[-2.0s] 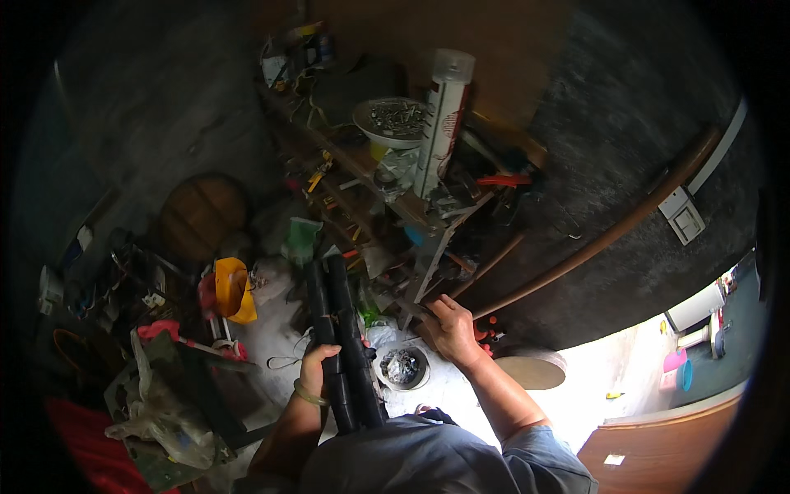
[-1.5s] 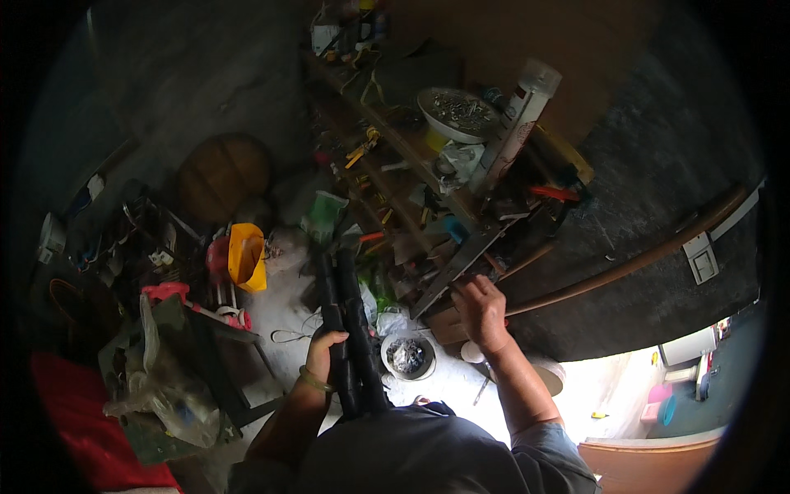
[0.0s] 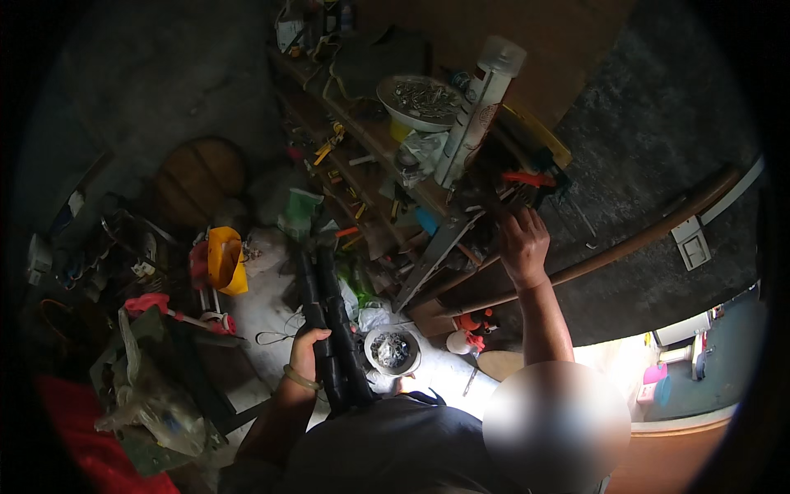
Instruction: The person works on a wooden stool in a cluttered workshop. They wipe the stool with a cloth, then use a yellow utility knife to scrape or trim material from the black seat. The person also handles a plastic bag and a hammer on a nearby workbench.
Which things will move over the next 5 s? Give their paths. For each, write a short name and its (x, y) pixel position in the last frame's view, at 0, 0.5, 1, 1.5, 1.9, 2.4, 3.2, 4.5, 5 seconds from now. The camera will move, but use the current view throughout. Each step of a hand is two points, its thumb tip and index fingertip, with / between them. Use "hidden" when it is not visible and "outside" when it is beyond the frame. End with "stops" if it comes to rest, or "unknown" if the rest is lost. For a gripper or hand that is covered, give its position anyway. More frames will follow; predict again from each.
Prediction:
wooden stool with black padded seat: (333, 333) (365, 338) (377, 339) (365, 339) (347, 344) (325, 344) (312, 347) (305, 355) (306, 357)
dark round disc: (495, 207) (476, 219) (456, 231) (435, 243) (372, 295) (393, 248) (407, 233) (405, 227) (397, 227)
left hand: (325, 333)/(345, 317) (359, 335)/(376, 323) (370, 339)/(387, 326) (360, 340)/(374, 324) (341, 347)/(354, 333) (321, 344)/(334, 333) (308, 347)/(322, 337) (300, 353)/(311, 343) (298, 357)/(311, 346)
right hand: (500, 226)/(500, 210) (517, 195)/(511, 183) (530, 182)/(531, 168) (453, 257)/(441, 244) (398, 308)/(386, 295) (396, 263)/(392, 254) (410, 250)/(411, 243) (408, 247)/(413, 230) (390, 253)/(394, 233)

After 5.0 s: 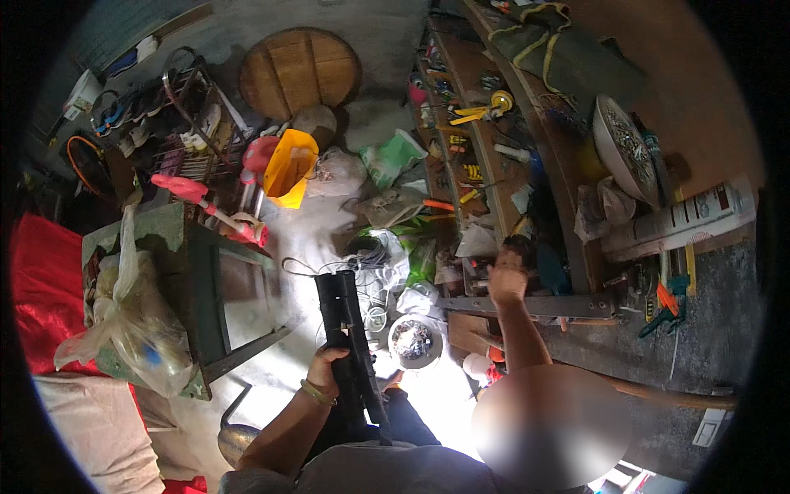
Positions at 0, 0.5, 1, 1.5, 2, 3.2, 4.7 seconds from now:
wooden stool with black padded seat: (353, 353) (361, 352) (365, 356) (371, 360) (372, 360) (381, 367) (471, 404)
left hand: (346, 352)/(363, 340) (353, 349)/(368, 341) (360, 348)/(378, 348) (368, 356)/(384, 353) (370, 355)/(382, 353) (379, 360)/(389, 357) (466, 397)/(472, 393)
right hand: (489, 270)/(505, 251) (386, 351)/(388, 339) (367, 373)/(377, 350) (367, 383)/(384, 357) (403, 353)/(396, 346) (374, 393)/(390, 375) (640, 299)/(633, 289)

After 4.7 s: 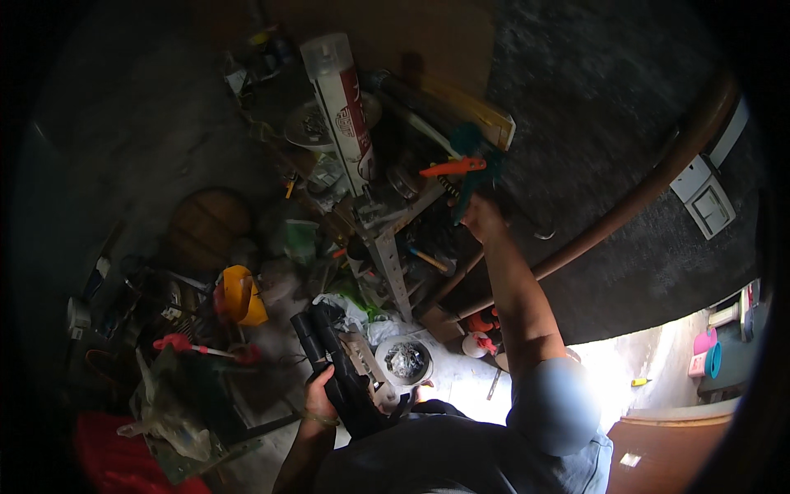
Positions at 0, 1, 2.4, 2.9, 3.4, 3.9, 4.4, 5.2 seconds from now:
wooden stool with black padded seat: (347, 370) (356, 365) (347, 373) (341, 379) (335, 375) (320, 363) stops
yellow-handled cutting pliers: (452, 189) (464, 196) (359, 378) (352, 381) (377, 364) (359, 350) (348, 353) (361, 342)
left hand: (332, 366)/(344, 362) (338, 361)/(350, 356) (333, 375)/(344, 368) (335, 375)/(341, 369) (320, 373)/(324, 361) (298, 373)/(307, 358) (304, 381)/(310, 366) (312, 386)/(317, 366)
right hand: (468, 187)/(458, 187) (465, 219)/(458, 212) (390, 412)/(380, 396) (385, 397)/(358, 363) (387, 380)/(374, 346) (373, 362)/(360, 334) (364, 360)/(349, 325) (364, 353)/(358, 323)

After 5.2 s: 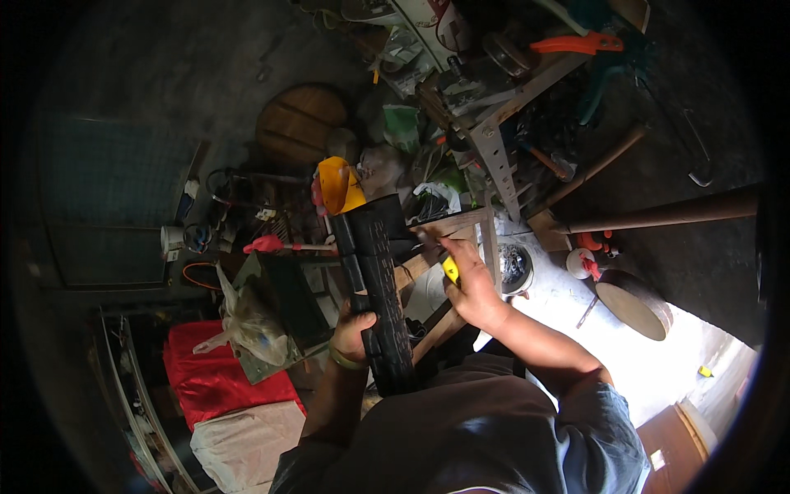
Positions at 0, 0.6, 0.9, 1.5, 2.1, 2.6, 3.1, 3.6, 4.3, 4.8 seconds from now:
yellow-handled cutting pliers: (447, 263) (418, 238) (429, 223) (449, 275) (417, 272) (417, 268) (413, 266) (410, 270) (414, 290) (417, 299)
left hand: (376, 319)/(386, 293) (377, 309)/(391, 283) (378, 310)/(391, 291) (365, 305)/(377, 286) (363, 304)/(377, 283) (366, 301)/(379, 278) (365, 301)/(379, 281) (364, 307)/(379, 285) (364, 312)/(377, 292) (368, 318)/(382, 294)
right hand: (449, 277)/(445, 240) (415, 257)/(419, 238) (422, 235)/(426, 213) (449, 287)/(447, 265) (432, 289)/(424, 252) (428, 285)/(421, 248) (424, 280)/(418, 242) (417, 282)/(412, 253) (416, 296)/(404, 298) (422, 305)/(404, 310)

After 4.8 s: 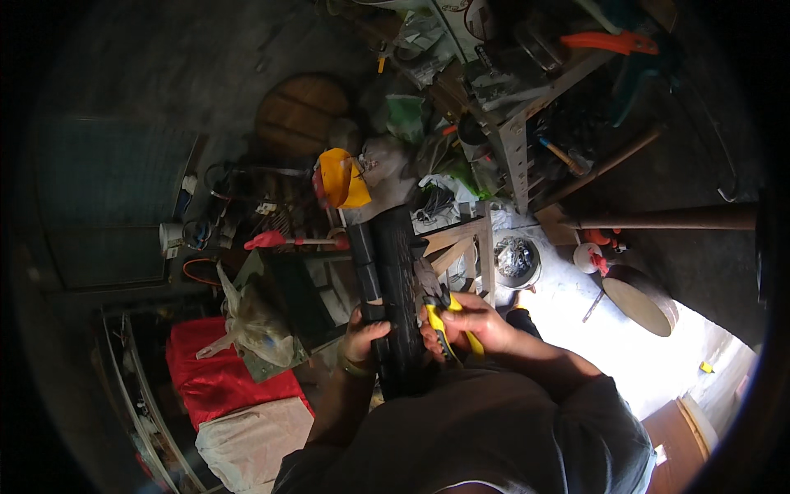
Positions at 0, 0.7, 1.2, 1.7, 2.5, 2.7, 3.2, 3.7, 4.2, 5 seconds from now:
wooden stool with black padded seat: (402, 299) (395, 296) (392, 287) (391, 286) (390, 296) (388, 298) (391, 301) (385, 298) stops
yellow-handled cutting pliers: (439, 306) (436, 290) (430, 281) (426, 276) (421, 287) (419, 297) (418, 312) (420, 296) (422, 294) (418, 281)
right hand: (446, 314)/(424, 317) (432, 312)/(436, 292) (425, 298)/(435, 268) (422, 289)/(430, 254) (415, 303)/(422, 285) (408, 312)/(402, 303) (424, 314)/(403, 320) (415, 314)/(423, 292) (419, 313)/(421, 280) (421, 290)/(422, 259)

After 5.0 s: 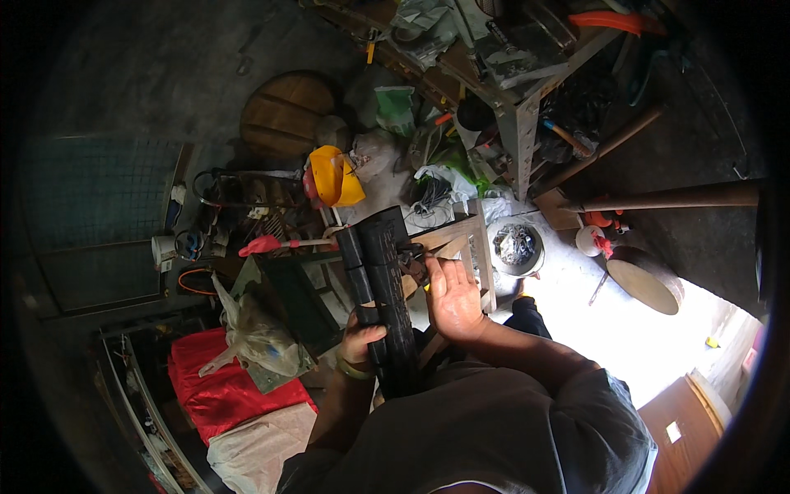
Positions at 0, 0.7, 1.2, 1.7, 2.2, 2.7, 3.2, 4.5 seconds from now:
wooden stool with black padded seat: (396, 299) (393, 305) (388, 311) (392, 313) (383, 312) (372, 298) (363, 290) (368, 287)
yellow-handled cutting pliers: (430, 279) (426, 319) (489, 287) (418, 256) (484, 232) (479, 279) (438, 317) (420, 319)
left hand: (383, 329)/(395, 305) (375, 334)/(389, 311) (370, 325)/(380, 300) (379, 328)/(388, 303) (364, 328)/(373, 303) (351, 303)/(361, 280) (338, 289)/(350, 270) (343, 284)/(357, 268)
right hand: (433, 289)/(432, 256) (425, 335)/(408, 328) (489, 300)/(477, 281) (415, 272)/(409, 260) (481, 247)/(479, 232) (479, 294)/(469, 276) (448, 329)/(429, 301) (429, 325)/(418, 300)

